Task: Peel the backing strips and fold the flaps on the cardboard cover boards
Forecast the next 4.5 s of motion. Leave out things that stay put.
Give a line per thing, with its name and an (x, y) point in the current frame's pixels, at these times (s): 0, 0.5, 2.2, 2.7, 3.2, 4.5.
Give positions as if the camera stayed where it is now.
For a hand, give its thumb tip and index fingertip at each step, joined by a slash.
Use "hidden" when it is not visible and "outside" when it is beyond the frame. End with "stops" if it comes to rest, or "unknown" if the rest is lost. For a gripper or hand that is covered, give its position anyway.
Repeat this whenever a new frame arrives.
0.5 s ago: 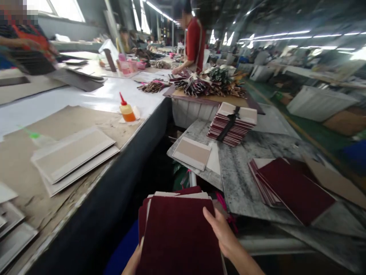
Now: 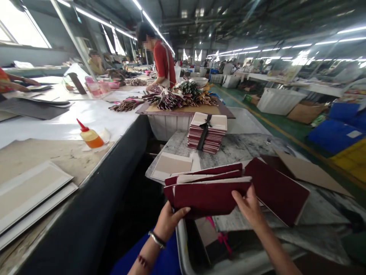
stack of maroon cover boards: (207, 192) (216, 191) hidden (274, 187) hidden hidden
left hand: (189, 208)/(184, 199) (201, 195)/(193, 182) unknown

